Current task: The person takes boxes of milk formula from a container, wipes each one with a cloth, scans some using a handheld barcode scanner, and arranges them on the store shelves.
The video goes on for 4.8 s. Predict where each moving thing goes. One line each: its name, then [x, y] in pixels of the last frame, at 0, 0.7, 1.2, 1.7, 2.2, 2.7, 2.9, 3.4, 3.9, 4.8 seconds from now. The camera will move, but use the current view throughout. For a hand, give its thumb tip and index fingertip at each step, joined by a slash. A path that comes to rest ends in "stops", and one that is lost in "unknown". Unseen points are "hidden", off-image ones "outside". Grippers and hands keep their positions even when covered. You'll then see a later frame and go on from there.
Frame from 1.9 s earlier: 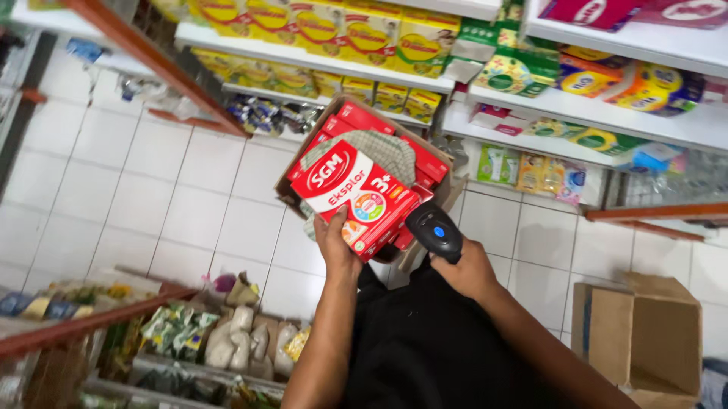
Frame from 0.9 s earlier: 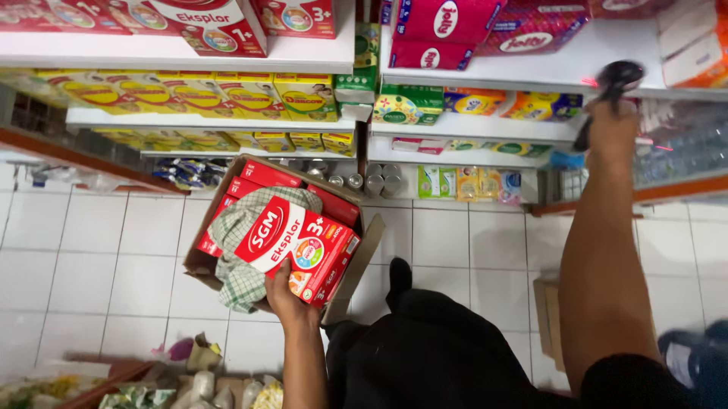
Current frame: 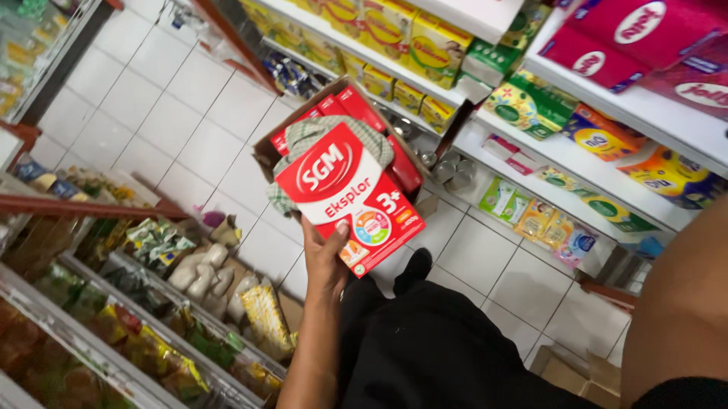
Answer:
red SGM Eksplor 3+ milk box: [349, 199] [349, 200] [349, 184] outside outside outside outside outside outside hidden
green and white checked cloth: [324, 142] [324, 142] [324, 142] [324, 142] [324, 142] [324, 142] [324, 142] [324, 142] [324, 142] [341, 167]
left hand: [346, 225]/[321, 196] [334, 221]/[331, 171] [334, 195]/[334, 165] [314, 143]/[316, 133] [309, 116]/[313, 113] outside outside outside outside [300, 167]/[303, 165]
right hand: outside/[715, 131] [400, 216]/[400, 200] [377, 211]/[392, 197] [482, 16]/outside outside outside outside outside outside [422, 186]/[422, 179]

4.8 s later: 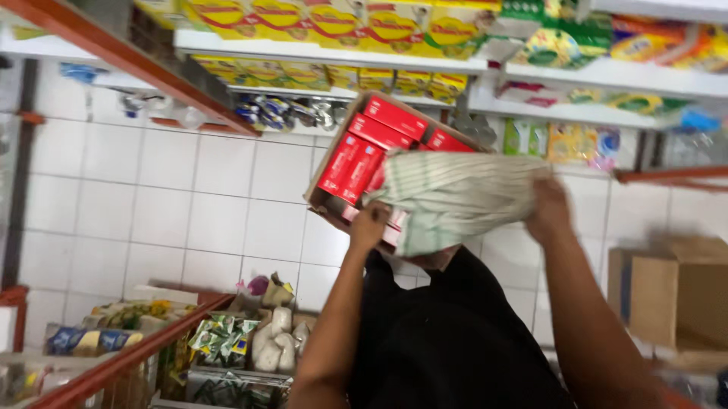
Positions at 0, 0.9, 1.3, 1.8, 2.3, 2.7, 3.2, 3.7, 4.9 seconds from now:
green and white checked cloth: [455, 199] [575, 273] [588, 253] [620, 252] [438, 199] [393, 212] [404, 224] [459, 211] [514, 247]
red SGM Eksplor 3+ milk box with blue label: hidden [450, 180] [430, 173] [460, 175] [367, 156] [342, 161] [328, 161] [379, 169] [484, 301]
left hand: [390, 212]/[389, 207] [444, 183]/[429, 163] [476, 180]/[472, 163] [460, 179]/[442, 154] [362, 186]/[349, 178] [274, 181]/[274, 179] [238, 156]/[260, 134] [345, 165]/[337, 142] [497, 228]/[490, 198]
right hand: [536, 181]/[527, 174] [631, 259]/[616, 248] [646, 244]/[628, 235] [636, 225]/[617, 211] [394, 227]/[391, 204] [370, 232]/[371, 209] [416, 185]/[430, 137] [481, 185]/[463, 161] [493, 283]/[472, 251]

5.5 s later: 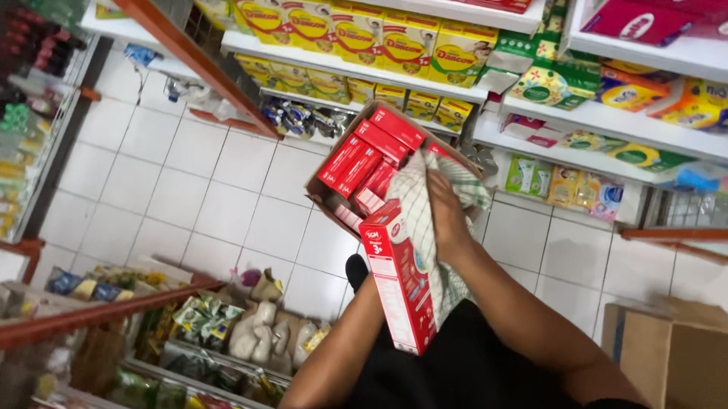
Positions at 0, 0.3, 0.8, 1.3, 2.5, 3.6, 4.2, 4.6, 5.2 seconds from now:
green and white checked cloth: [438, 222] [383, 220] [359, 212] [373, 245] [421, 195] [367, 266] [408, 224] [420, 233] [382, 192]
red SGM Eksplor 3+ milk box with blue label: [398, 276] [375, 277] [343, 259] [342, 230] [376, 167] [356, 238] [397, 183] [385, 186] [351, 193]
left hand: [419, 221]/[432, 206] [405, 218]/[423, 208] [377, 217]/[398, 213] [357, 205]/[378, 200] [396, 137]/[419, 134] [375, 215]/[389, 222] [382, 177]/[395, 159] [376, 164]/[394, 153] [366, 204]/[383, 181]
right hand: [402, 221]/[403, 179] [362, 226]/[364, 195] [366, 191]/[372, 163] [362, 216]/[366, 198] [381, 224]/[400, 177] [364, 249]/[371, 230] [373, 219]/[384, 206] [409, 235]/[416, 227] [378, 202]/[386, 180]

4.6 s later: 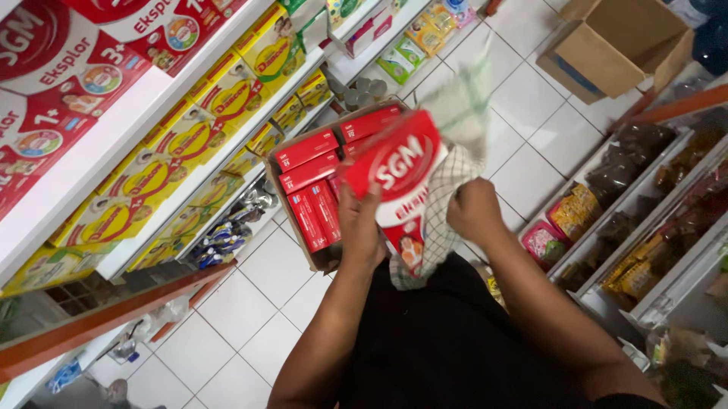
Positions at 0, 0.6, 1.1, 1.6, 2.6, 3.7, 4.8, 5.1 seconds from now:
black handheld barcode scanner: hidden hidden hidden hidden hidden outside [514, 44] [521, 51]
green and white checked cloth: [453, 176] [416, 191] [421, 193] [371, 219] [393, 193] [404, 187] stops
red SGM Eksplor 3+ milk box with blue label: [398, 187] [384, 224] [334, 193] [301, 152] [330, 199] [423, 112] [394, 79] [384, 67]
left hand: [375, 186]/[366, 165] [404, 214]/[387, 188] [286, 201]/[281, 175] [244, 194]/[249, 163] [283, 195]/[285, 180] [421, 92]/[429, 85] [387, 69]/[393, 63] [369, 81]/[371, 83]
right hand: [445, 187]/[439, 178] [414, 201]/[397, 183] [410, 187]/[405, 170] [360, 232]/[355, 222] [399, 191]/[392, 182] outside [514, 89]/[510, 85] [511, 103]/[513, 98]

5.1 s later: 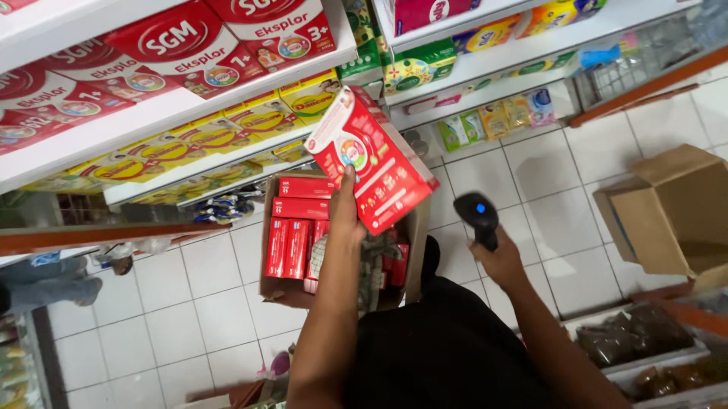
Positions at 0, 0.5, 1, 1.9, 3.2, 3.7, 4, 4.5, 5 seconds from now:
black handheld barcode scanner: [479, 217] [408, 285] [381, 292] outside outside hidden hidden hidden hidden
green and white checked cloth: [370, 267] [370, 267] [370, 267] [370, 267] [370, 267] [370, 267] [370, 267] [370, 267] [331, 298]
red SGM Eksplor 3+ milk box with blue label: [371, 160] [361, 187] [362, 197] [365, 212] [389, 165] [285, 182] [296, 226] [321, 286] [226, 243]
left hand: [348, 169]/[358, 166] [337, 184]/[346, 181] [338, 193]/[349, 188] [345, 223]/[350, 217] [356, 173]/[351, 161] [309, 213]/[306, 190] [276, 240]/[282, 211] [315, 323]/[299, 277] [232, 279]/[215, 258]
right hand: [470, 242]/[476, 239] [409, 301]/[417, 290] [387, 306]/[393, 295] outside [425, 183]/[413, 161] [314, 253]/[314, 208] [331, 269]/[347, 228] [357, 317]/[367, 280] [352, 293]/[354, 274]

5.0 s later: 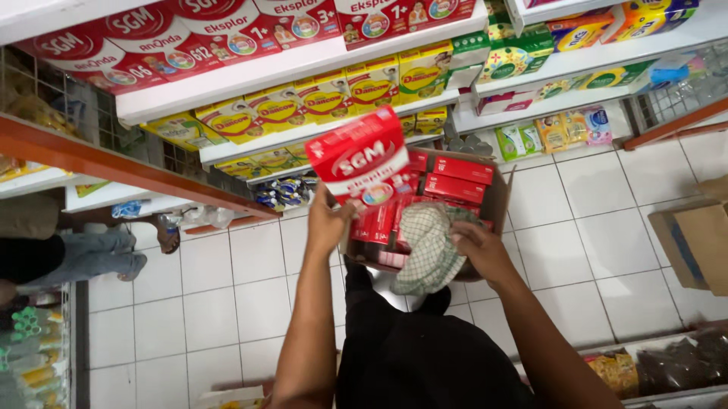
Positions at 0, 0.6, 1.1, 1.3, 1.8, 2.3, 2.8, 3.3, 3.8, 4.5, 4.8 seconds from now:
green and white checked cloth: [432, 244] [397, 214] [412, 182] [412, 182] [412, 182] [412, 182] [456, 219] [581, 262] [564, 245] [455, 224] [409, 222]
red SGM Eksplor 3+ milk box with blue label: [364, 161] [271, 18] [294, 6] [295, 12] [300, 3] [298, 9] stops
red SGM Ananda 6-12 milk box: hidden hidden hidden hidden hidden hidden [424, 238] [451, 242] [459, 200] [424, 181] [385, 160]
left hand: [355, 203]/[342, 182] [274, 64]/[258, 55] [281, 41]/[256, 19] [281, 41]/[256, 22] [282, 37]/[260, 20] [292, 87]/[279, 77] [393, 223]/[388, 223] [423, 250]/[425, 225] [435, 190]/[431, 187] [351, 157]/[386, 148] [367, 172]/[360, 160]
right hand: [456, 240]/[454, 226] [387, 181]/[387, 177] [308, 70]/[323, 42] [310, 70]/[326, 35] [316, 65]/[334, 32] [362, 137]/[368, 120] [447, 255]/[461, 236] [639, 271]/[634, 260] [588, 234]/[586, 227] [467, 200]/[457, 198] [423, 207]/[426, 206]

